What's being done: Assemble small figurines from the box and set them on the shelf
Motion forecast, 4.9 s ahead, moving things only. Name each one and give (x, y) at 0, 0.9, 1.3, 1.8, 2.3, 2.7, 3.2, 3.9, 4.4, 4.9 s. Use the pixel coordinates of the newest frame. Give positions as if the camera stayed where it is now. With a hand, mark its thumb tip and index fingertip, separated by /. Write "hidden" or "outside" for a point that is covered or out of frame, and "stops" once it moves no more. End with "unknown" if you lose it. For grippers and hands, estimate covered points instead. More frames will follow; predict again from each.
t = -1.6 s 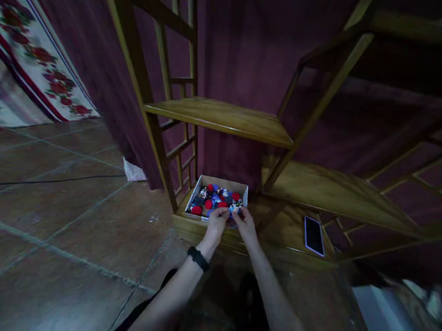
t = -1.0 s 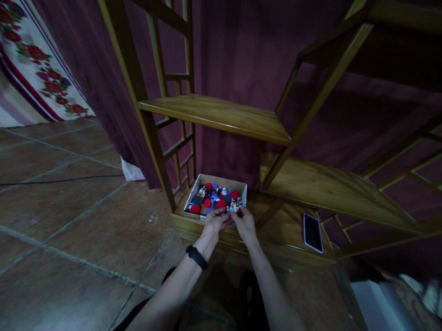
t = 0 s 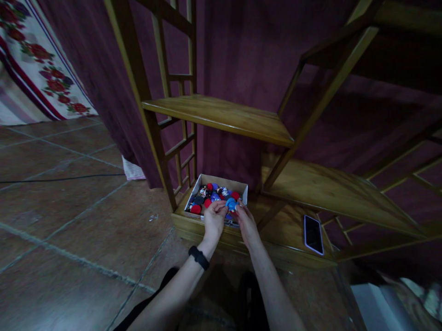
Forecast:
right hand: (239, 208)/(236, 200) (236, 211)/(234, 208) (236, 209)/(233, 209) (237, 211)/(236, 206) (237, 213)/(238, 210) stops

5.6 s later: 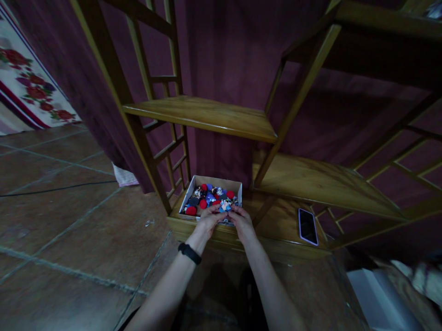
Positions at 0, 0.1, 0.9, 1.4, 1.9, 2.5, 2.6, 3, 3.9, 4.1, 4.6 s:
small figurine with blue base: (225, 207) (225, 206) (225, 206) (226, 206) (227, 206) (226, 207) (225, 207) (220, 206) (213, 207) (216, 207) (219, 206)
left hand: (228, 214)/(224, 205) (228, 214)/(224, 206) (227, 215)/(221, 206) (230, 214)/(226, 207) (229, 212)/(227, 207) (225, 209)/(223, 208) (224, 209)/(221, 208) (218, 208)/(216, 206) (211, 207)/(208, 207) (214, 208)/(211, 207) (216, 208)/(214, 206)
right hand: (229, 212)/(230, 208) (229, 211)/(230, 208) (229, 212)/(229, 207) (230, 210)/(230, 207) (230, 210)/(231, 208) (229, 209)/(229, 208) (228, 210)/(227, 208) (224, 210)/(224, 207) (220, 211)/(220, 205) stops

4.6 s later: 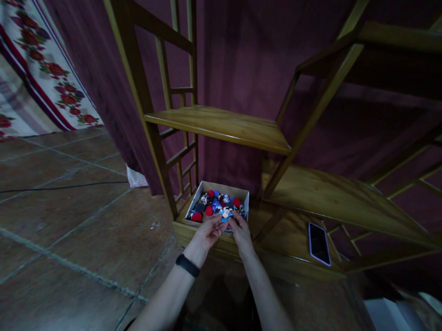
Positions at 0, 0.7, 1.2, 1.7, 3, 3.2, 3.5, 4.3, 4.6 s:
small figurine with blue base: (226, 214) (230, 215) stops
left hand: (223, 216)/(221, 214) (225, 218)/(224, 215) (229, 221)/(226, 216) (229, 222)/(227, 218) (229, 220)/(227, 218) stops
right hand: (229, 219)/(230, 211) (233, 218)/(235, 211) (232, 218)/(233, 212) (233, 220)/(234, 216) stops

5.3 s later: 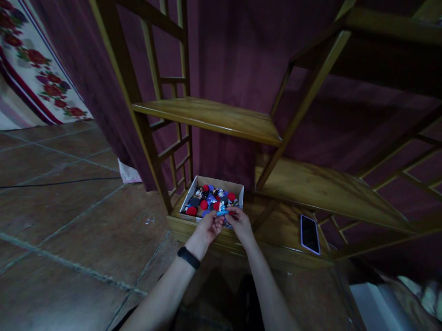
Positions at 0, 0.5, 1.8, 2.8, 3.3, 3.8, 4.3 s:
small figurine with blue base: (222, 210) (225, 208) (226, 208) (229, 210) (228, 206) (232, 208) (228, 210)
left hand: (219, 212)/(221, 213) (221, 210)/(220, 209) (223, 209)/(221, 206) (222, 209)/(220, 207) (227, 212)/(224, 209) stops
right hand: (226, 215)/(226, 211) (229, 213)/(229, 207) (233, 211)/(231, 205) (233, 210)/(235, 211) (233, 210)/(233, 208) (236, 211)/(236, 209) unknown

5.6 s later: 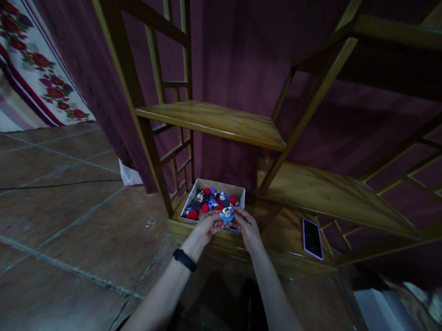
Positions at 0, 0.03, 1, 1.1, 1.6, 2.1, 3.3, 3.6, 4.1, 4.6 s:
left hand: (226, 214)/(224, 213) (226, 214)/(224, 212) (226, 218)/(224, 212) (226, 220)/(224, 212) (228, 221)/(224, 210) (229, 222)/(226, 212) (232, 220)/(225, 210) (231, 222)/(228, 209) (232, 220)/(230, 212) (226, 217)/(224, 212)

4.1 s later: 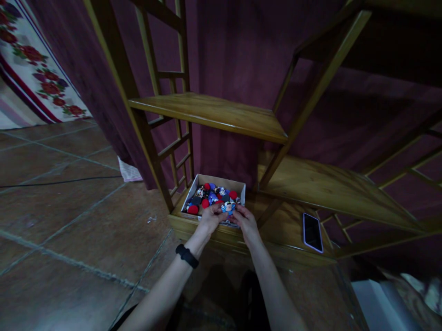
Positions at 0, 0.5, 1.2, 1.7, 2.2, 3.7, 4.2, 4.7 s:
left hand: (232, 214)/(230, 207) (227, 212)/(224, 207) (222, 209)/(223, 204) (225, 209)/(223, 206) (230, 216)/(230, 205) stops
right hand: (234, 210)/(232, 207) (231, 211)/(232, 205) (225, 214)/(227, 206) (231, 210)/(230, 207) (233, 213)/(232, 207) stops

